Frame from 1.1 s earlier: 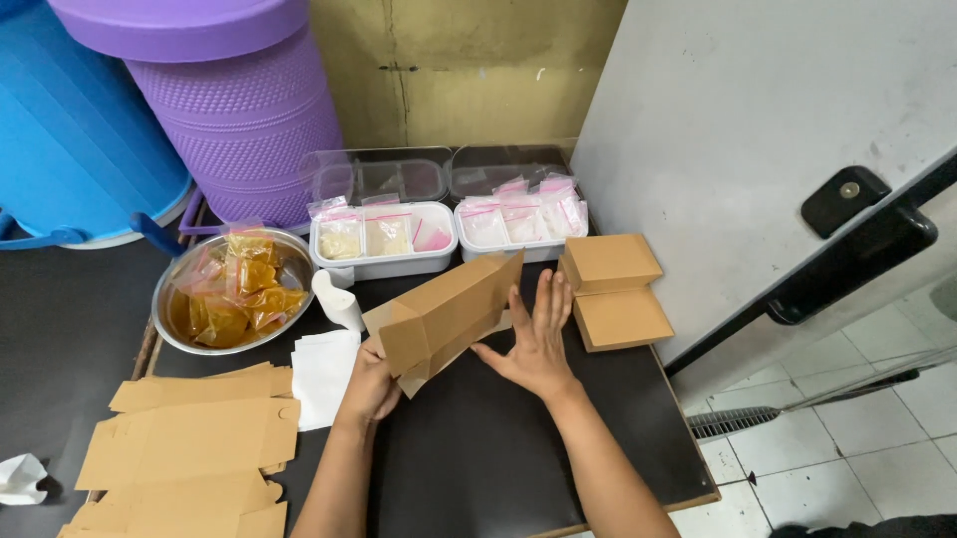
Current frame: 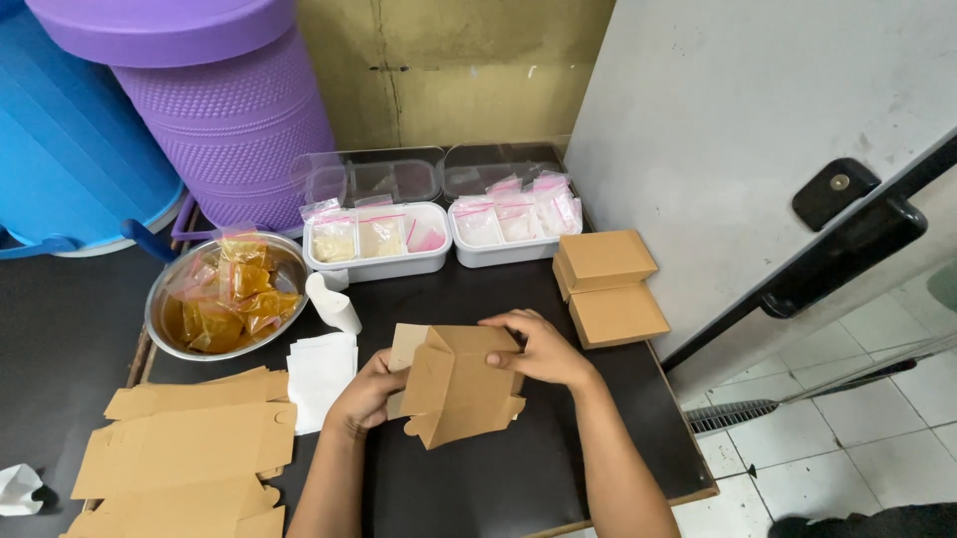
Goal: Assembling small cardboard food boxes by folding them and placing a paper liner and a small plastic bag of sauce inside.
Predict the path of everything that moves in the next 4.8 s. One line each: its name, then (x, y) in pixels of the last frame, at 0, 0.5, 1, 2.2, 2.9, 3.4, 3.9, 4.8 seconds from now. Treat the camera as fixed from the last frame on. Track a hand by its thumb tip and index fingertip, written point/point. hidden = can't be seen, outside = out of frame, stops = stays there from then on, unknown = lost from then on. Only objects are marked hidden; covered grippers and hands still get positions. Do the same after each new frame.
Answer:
brown cardboard box blank: (461, 384) (470, 399) (464, 416) (467, 428) (479, 439) (484, 441) (482, 461) (476, 449)
left hand: (427, 375)/(437, 359) (407, 340)/(436, 348) (443, 374)/(436, 367) (448, 382)/(443, 376) (456, 377)/(460, 372) (453, 384)/(456, 391) (455, 405)/(457, 412) (446, 394)/(452, 394)
right hand: (479, 366)/(483, 324) (488, 391)/(505, 373) (483, 392)/(493, 381) (491, 380)/(492, 388) (464, 380)/(464, 380) (475, 387)/(478, 392) (480, 400)/(481, 403) (488, 374)/(490, 375)

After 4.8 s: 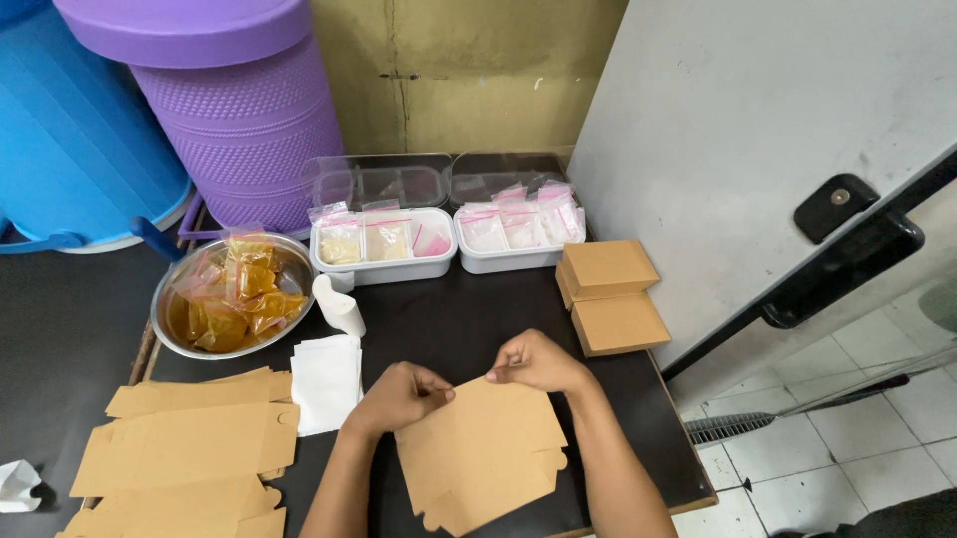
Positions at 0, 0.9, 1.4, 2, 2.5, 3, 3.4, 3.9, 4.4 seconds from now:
brown cardboard box blank: (478, 451) (472, 451) (482, 434) (486, 402) (486, 342) (463, 342) (450, 414) (452, 431) (452, 441)
left hand: (450, 396)/(456, 396) (463, 382)/(469, 393) (457, 380)/(456, 404) (445, 365)/(454, 378) (419, 337)/(431, 330) (425, 333)/(442, 313) (407, 337)/(424, 355) (437, 360)/(431, 350) (439, 356)/(433, 348)
right hand: (491, 377)/(493, 378) (476, 374)/(474, 372) (495, 354)/(496, 351) (515, 331)/(517, 330) (528, 319)/(511, 315) (492, 325)/(488, 313) (493, 341)/(487, 323) (492, 369)/(496, 351) (494, 370)/(497, 369)

